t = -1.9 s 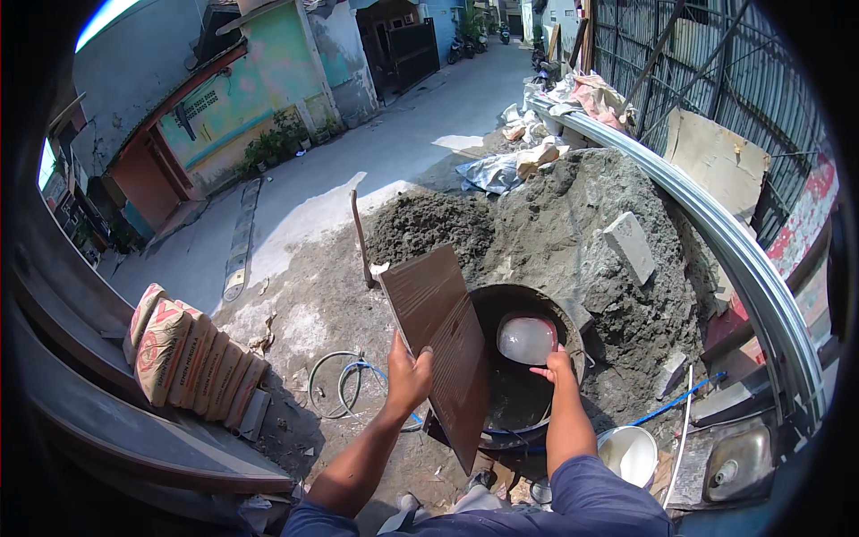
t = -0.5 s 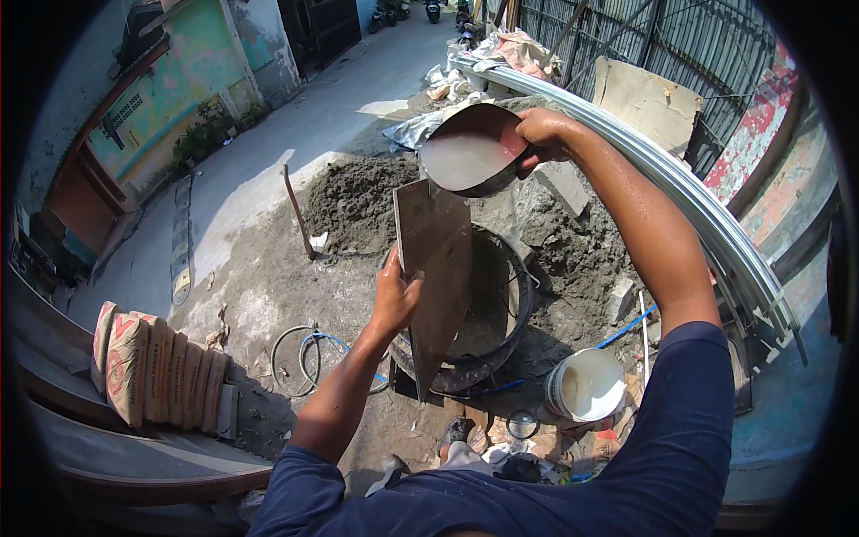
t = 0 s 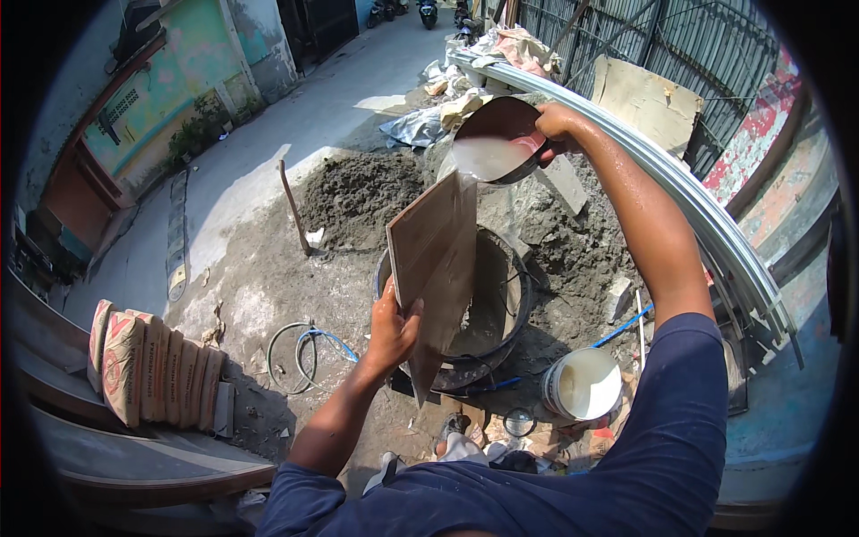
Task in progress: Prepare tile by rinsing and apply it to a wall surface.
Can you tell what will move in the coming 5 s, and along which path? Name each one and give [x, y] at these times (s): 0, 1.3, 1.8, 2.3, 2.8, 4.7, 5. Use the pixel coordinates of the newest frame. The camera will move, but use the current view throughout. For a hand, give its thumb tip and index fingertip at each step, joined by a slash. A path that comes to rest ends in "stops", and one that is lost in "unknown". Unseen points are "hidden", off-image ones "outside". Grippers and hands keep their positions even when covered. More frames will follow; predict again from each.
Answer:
brown ribbed-back ceramic tile: [435, 275] [419, 271] [411, 274] [409, 280] [480, 252] hidden hidden
red plastic water scoop: [499, 141] [486, 206] [564, 329] [588, 370] hidden hidden hidden
left hand: [418, 304]/[414, 273] [390, 321]/[382, 304] [371, 309]/[360, 289] [394, 322]/[383, 302] [434, 381]/[422, 331] unknown
right hand: [542, 128]/[527, 121] [502, 218]/[510, 181] [574, 357]/[583, 343] [566, 311]/[571, 301] [504, 221]/[483, 226] unknown

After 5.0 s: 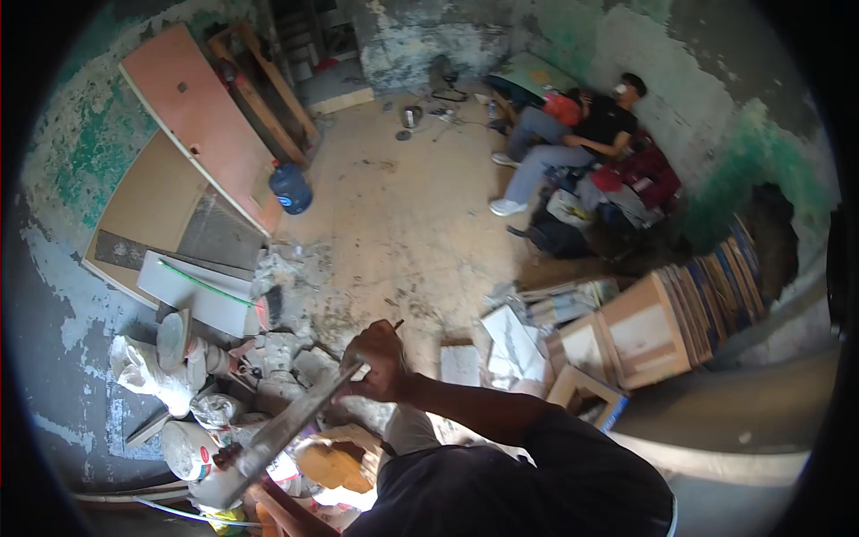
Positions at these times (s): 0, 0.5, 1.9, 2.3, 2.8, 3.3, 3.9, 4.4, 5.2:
brown ribbed-back ceramic tile: [289, 430] [247, 152] [335, 44] [336, 34] [323, 29] [326, 16] [341, 9] [342, 11] [358, 16]
left hand: [215, 487]/[216, 458] [185, 279]/[194, 265] [316, 52]/[315, 54] [321, 46]/[319, 49] [304, 52]/[304, 54] [312, 22]/[314, 24] [328, 18]/[329, 20] [330, 16]/[332, 17] [351, 16]/[352, 18]
right hand: [336, 397]/[352, 366] [295, 165]/[308, 157] [373, 49]/[375, 57] [368, 48]/[369, 54] [342, 38]/[345, 42] [348, 23]/[348, 27] [358, 20]/[359, 24] [357, 19]/[358, 22] [369, 19]/[368, 22]

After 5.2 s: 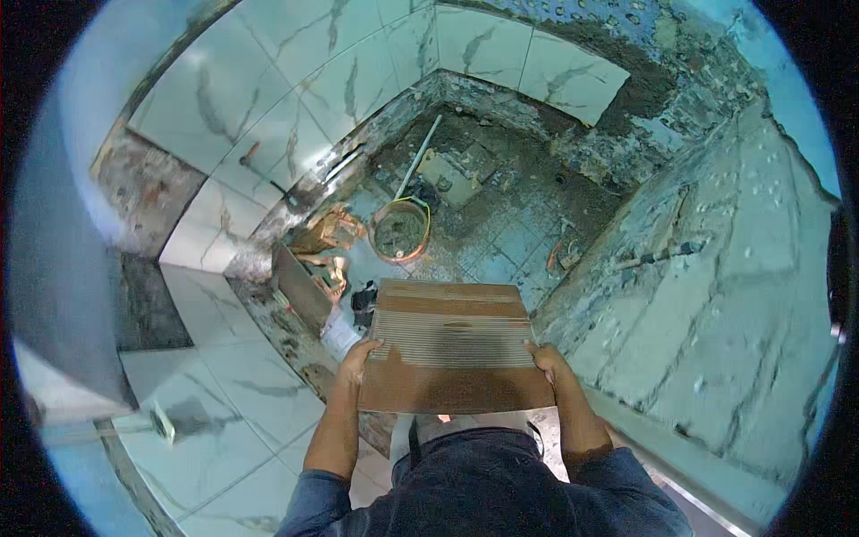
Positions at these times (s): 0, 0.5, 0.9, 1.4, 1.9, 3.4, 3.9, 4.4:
brown ribbed-back ceramic tile: [451, 346] [473, 268] [501, 237] [482, 183] [471, 174] [470, 165] stops
left hand: [380, 339]/[385, 335] [411, 254]/[417, 259] [446, 232]/[443, 237] [442, 178]/[434, 180] [435, 161]/[425, 163] [399, 175]/[398, 164] [427, 144]/[421, 133] [448, 147]/[442, 139]
right hand: [525, 341]/[527, 354] [542, 276]/[547, 299] [558, 254]/[557, 263] [524, 200]/[526, 213] [496, 212]/[504, 214] [491, 148]/[486, 139] [496, 138]/[500, 136] [508, 142]/[513, 132]

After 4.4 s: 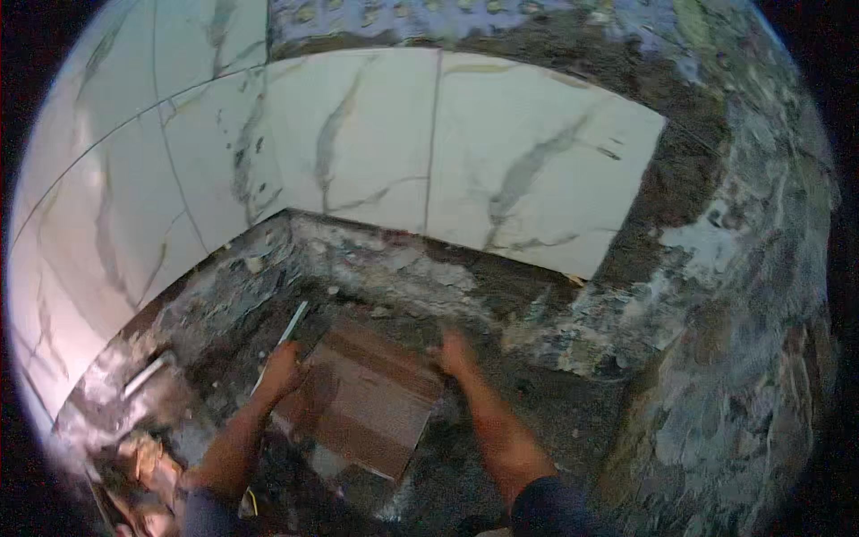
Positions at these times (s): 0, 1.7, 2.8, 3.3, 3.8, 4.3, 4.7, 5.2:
dark grey rag: hidden outside [493, 377] [515, 388] [553, 315] [535, 311] [538, 298] [514, 310]
left hand: [308, 364]/[300, 346] outside [495, 350]/[490, 335] [491, 389]/[492, 364] [505, 381]/[498, 352] [469, 288]/[478, 286] [465, 249]/[489, 254] [436, 240]/[456, 242]
right hand: [432, 345]/[442, 322] [395, 307]/[389, 287] [480, 380]/[473, 363] [548, 380]/[553, 365] [586, 278]/[590, 264] [562, 277]/[566, 275] [584, 288]/[585, 281] [603, 281]/[539, 291]

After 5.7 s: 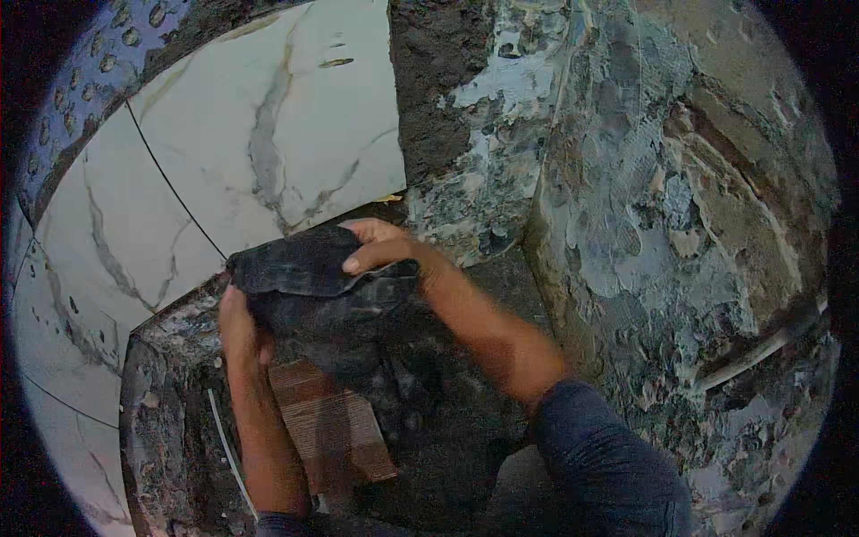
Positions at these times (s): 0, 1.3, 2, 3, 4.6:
dark grey rag: [329, 295] [354, 288] [356, 74] [360, 162] [353, 72]
left hand: [237, 275]/[251, 269] [302, 292]/[296, 247] [237, 389]/[194, 348] [248, 415]/[226, 398] [249, 410]/[222, 383]
right hand: [343, 269]/[313, 259] [328, 313]/[327, 289] [325, 58]/[356, 25] [357, 106]/[382, 89] [362, 26]/[384, 15]

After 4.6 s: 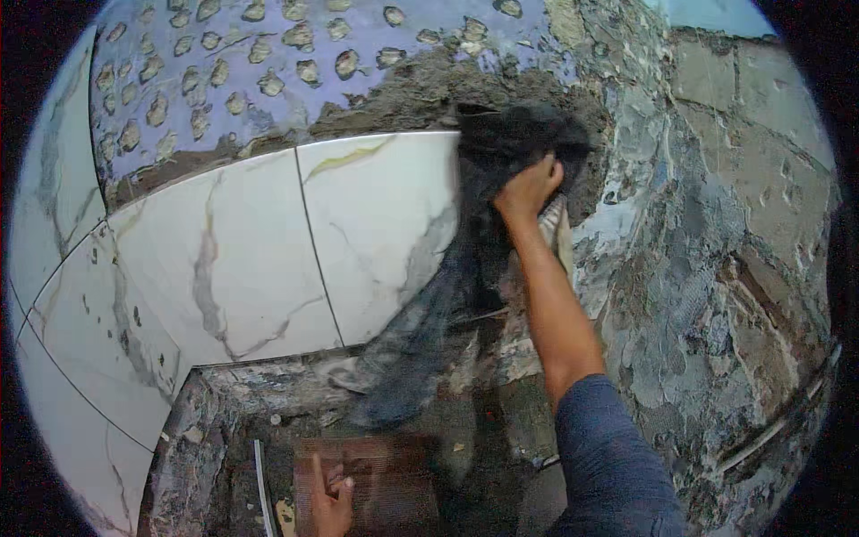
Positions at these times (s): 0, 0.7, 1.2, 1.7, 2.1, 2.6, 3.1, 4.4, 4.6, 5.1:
dark grey rag: [490, 201] [548, 212] [394, 183] [188, 265] [348, 215] [257, 229] [366, 194] [504, 292] [493, 252] [396, 350]
left hand: [349, 484]/[319, 456] [367, 475]/[327, 450] [356, 487]/[317, 462] [336, 487]/[303, 464] [329, 492]/[295, 468] [347, 483]/[309, 460] [350, 480]/[314, 458] [373, 494]/[334, 469] [382, 493]/[339, 467] [367, 518]/[327, 488]
right hand: [509, 163]/[521, 152] [509, 221]/[514, 209] [364, 180]/[363, 161] [181, 189]/[176, 161] [360, 144]/[358, 119] [235, 215]/[232, 183] [367, 185]/[373, 158] [477, 289]/[477, 276] [464, 266]/[462, 252] [401, 337]/[393, 320]

